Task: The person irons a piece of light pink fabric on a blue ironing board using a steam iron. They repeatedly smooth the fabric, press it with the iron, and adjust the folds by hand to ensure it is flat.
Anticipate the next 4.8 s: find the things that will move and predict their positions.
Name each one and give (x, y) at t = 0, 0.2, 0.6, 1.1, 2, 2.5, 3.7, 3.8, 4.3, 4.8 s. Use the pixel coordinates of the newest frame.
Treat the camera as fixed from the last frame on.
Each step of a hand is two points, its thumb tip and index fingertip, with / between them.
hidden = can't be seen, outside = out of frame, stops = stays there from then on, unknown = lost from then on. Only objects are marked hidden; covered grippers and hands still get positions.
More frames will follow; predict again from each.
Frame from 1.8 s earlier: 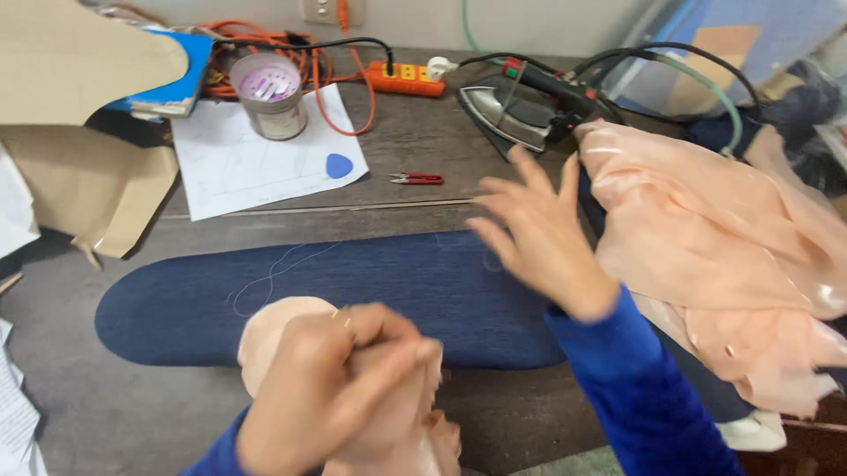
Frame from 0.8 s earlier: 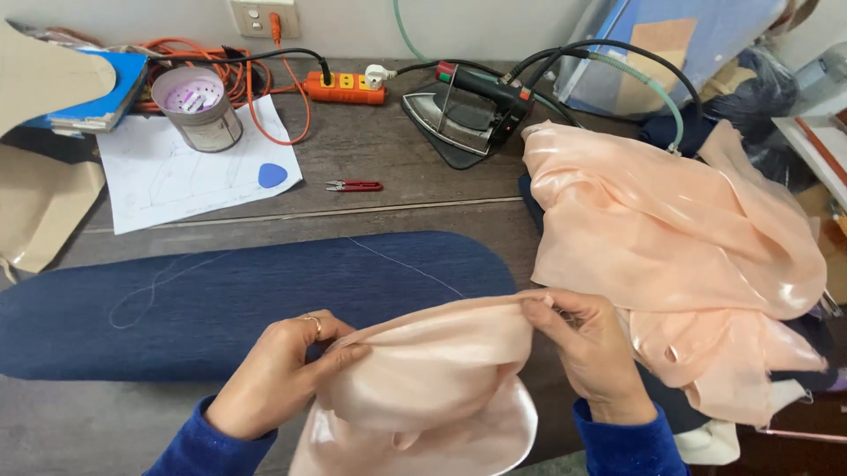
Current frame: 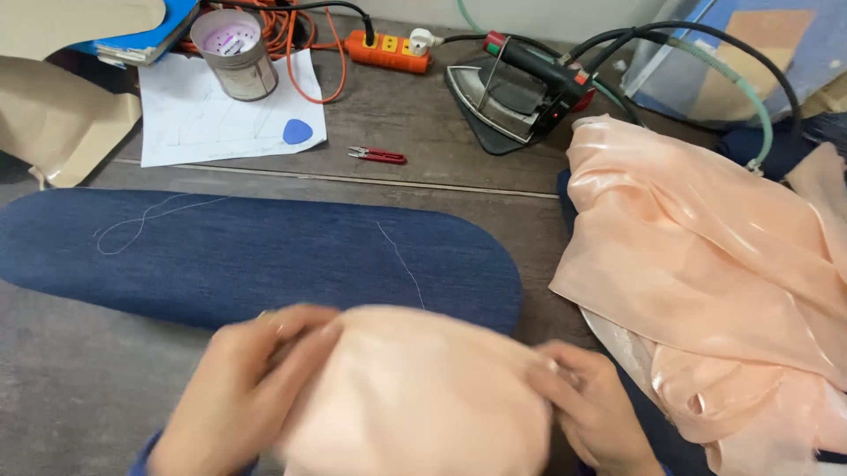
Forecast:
light pink fabric piece: (417, 397) (413, 379) (418, 374) (416, 383) (414, 387) (420, 387) (398, 345) stops
left hand: (332, 340)/(351, 338) (350, 312)/(357, 306) (351, 316)/(360, 315) (362, 345)/(360, 333) (343, 358)/(342, 360) (341, 308)/(340, 317) (455, 374)/(456, 298) (451, 358)/(465, 301) (456, 352)/(478, 300) (465, 360)/(480, 297)
right hand: (532, 377)/(528, 377) (513, 348)/(505, 345) (514, 344)/(509, 337) (520, 346)/(518, 338) (515, 352)/(514, 348) (506, 337)/(511, 345) (503, 300)/(503, 327) (505, 301)/(504, 330) (526, 311)/(516, 297) (495, 354)/(500, 305)

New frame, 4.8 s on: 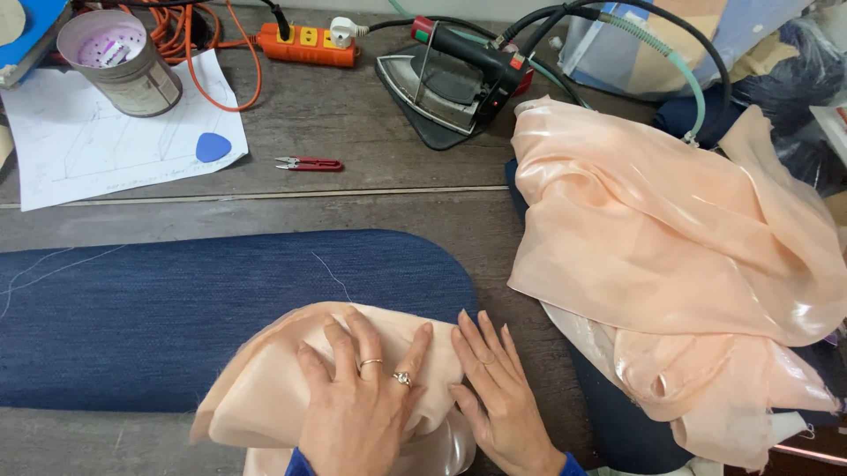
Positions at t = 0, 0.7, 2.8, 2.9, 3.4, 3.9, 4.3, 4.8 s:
light pink fabric piece: (347, 386) (360, 362) (335, 357) (335, 362) (331, 397) (333, 394) (327, 402) (318, 404)
steam iron: (454, 78) (454, 78) (475, 106) (499, 128) (567, 354) (489, 337) (455, 327) (468, 325)
left hand: (423, 391)/(432, 324) (423, 377)/(433, 324) (392, 361)/(415, 310) (401, 361)/(416, 307) (399, 388)/(372, 312) (337, 379)/(335, 342) (266, 352)/(245, 355) (250, 335)/(254, 336)
right hand: (454, 384)/(453, 331) (517, 229)/(533, 180) (456, 50)/(477, 82) (493, 71)/(509, 110) (574, 345)/(591, 344) (476, 341)/(492, 329) (443, 331)/(480, 322) (455, 327)/(480, 320)

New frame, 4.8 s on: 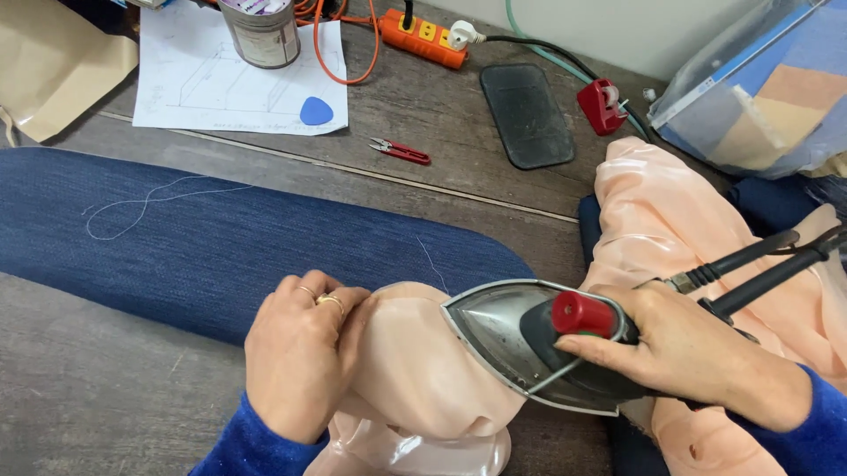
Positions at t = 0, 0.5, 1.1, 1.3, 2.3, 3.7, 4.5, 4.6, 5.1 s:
light pink fabric piece: (417, 381) (419, 379) (420, 386) (415, 389) (394, 405) (402, 385) (406, 334) (398, 328) (409, 362)
steam iron: (562, 344) (556, 338) (527, 315) (501, 301) (536, 321) (558, 329) (553, 158) (546, 149) (531, 142)
left hand: (368, 299)/(365, 301) (399, 303)/(358, 313) (369, 302)/(346, 310) (353, 313)/(327, 321) (345, 318)/(330, 328) (305, 318)/(297, 306) (324, 330)/(314, 322) (327, 330)/(318, 323) (330, 336)/(328, 334)
right hand: (562, 343)/(582, 342) (550, 338)/(585, 337) (522, 312)/(564, 308) (490, 298)/(536, 290) (525, 312)/(564, 309) (546, 330)/(567, 317) (547, 113)/(556, 131) (538, 104)/(548, 122) (504, 161)/(500, 146)

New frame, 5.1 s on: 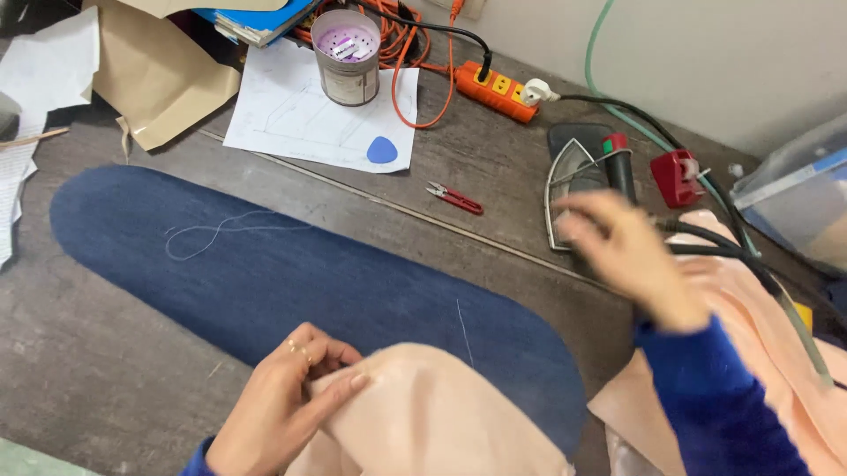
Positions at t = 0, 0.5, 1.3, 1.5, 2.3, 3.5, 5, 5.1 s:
light pink fabric piece: (430, 420) outside outside outside outside (454, 471) (458, 469) (460, 475)
left hand: (359, 377)/(358, 372) (369, 464)/(372, 464) outside/(329, 452) outside/(338, 469) (365, 450)/(367, 441) (479, 472)/(498, 400) (488, 400)/(488, 398) (494, 406)/(493, 406)
right hand: (562, 227)/(560, 209) outside/(428, 439) outside outside outside (549, 439)/outside (541, 441)/(540, 428) (540, 446)/(543, 438)

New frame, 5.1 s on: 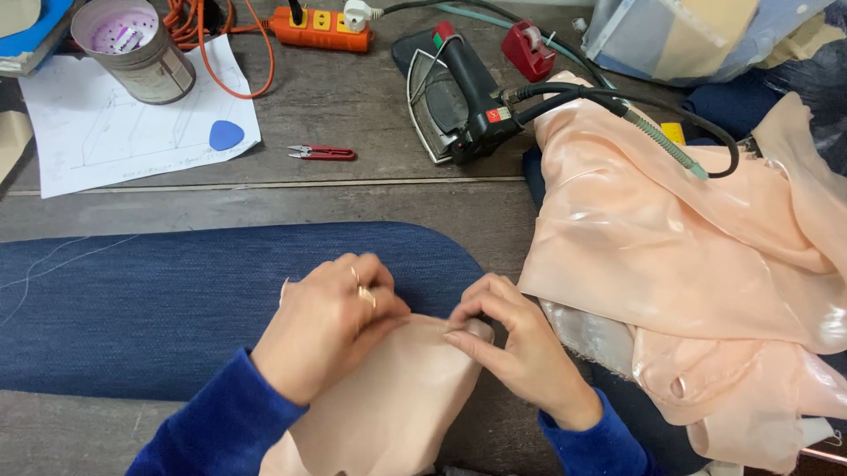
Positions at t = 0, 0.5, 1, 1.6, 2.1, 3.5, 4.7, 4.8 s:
light pink fabric piece: (384, 394) (391, 397) (406, 394) (394, 371) (391, 344) (368, 409) (360, 425) (354, 430)
steam iron: (461, 103) (461, 103) (461, 103) (461, 103) (463, 106) (535, 333) (425, 325) (407, 324)
left hand: (397, 319)/(398, 320) (392, 341)/(390, 349) (392, 316)/(390, 306) (416, 355)/(426, 311) (408, 340)/(429, 307) (328, 330)/(332, 313) (283, 312)/(258, 310) (269, 323)/(245, 325)
right hand: (448, 333)/(450, 325) (465, 350)/(465, 348) (462, 323)/(485, 329) (525, 210)/(524, 212) (442, 56)/(454, 78) (537, 334)/(543, 319) (413, 307)/(449, 284) (389, 310)/(429, 280)

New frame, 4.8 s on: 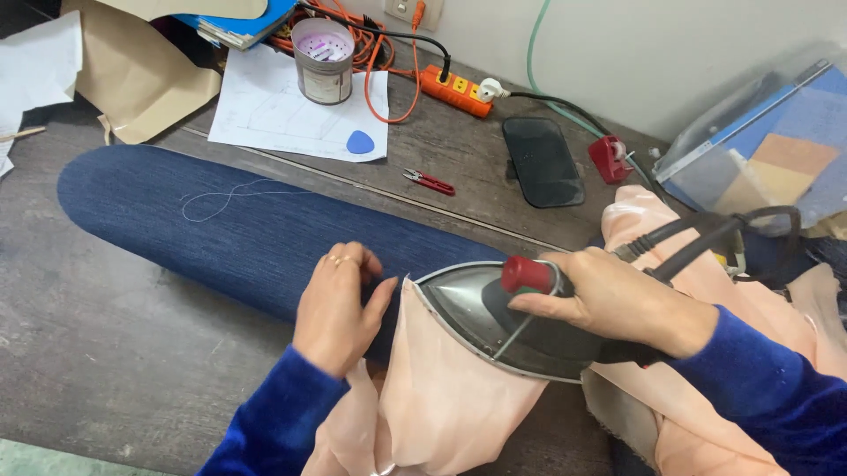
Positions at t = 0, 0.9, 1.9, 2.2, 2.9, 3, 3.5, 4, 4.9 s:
light pink fabric piece: (437, 397) (442, 404) (474, 350) (449, 321) (450, 403) (447, 405) (449, 396) (361, 294) (349, 314)
steam iron: (523, 317) (527, 321) (586, 220) (565, 179) stops
left hand: (393, 287)/(375, 281) (398, 328)/(365, 350) (404, 343)/(366, 356) (361, 340)/(364, 352) (396, 343)/(390, 325) (394, 344)/(390, 334) (332, 298)/(321, 280) (309, 161)/(292, 118) (287, 407)/(284, 349)
right hand: (511, 301)/(537, 293) (512, 302)/(549, 300) (585, 172)/(595, 194) (564, 139)/(572, 154) (567, 354)/(553, 318) (551, 384)/(548, 344) (607, 432)/(613, 429) (484, 190)/(490, 192) (455, 292)/(453, 278)

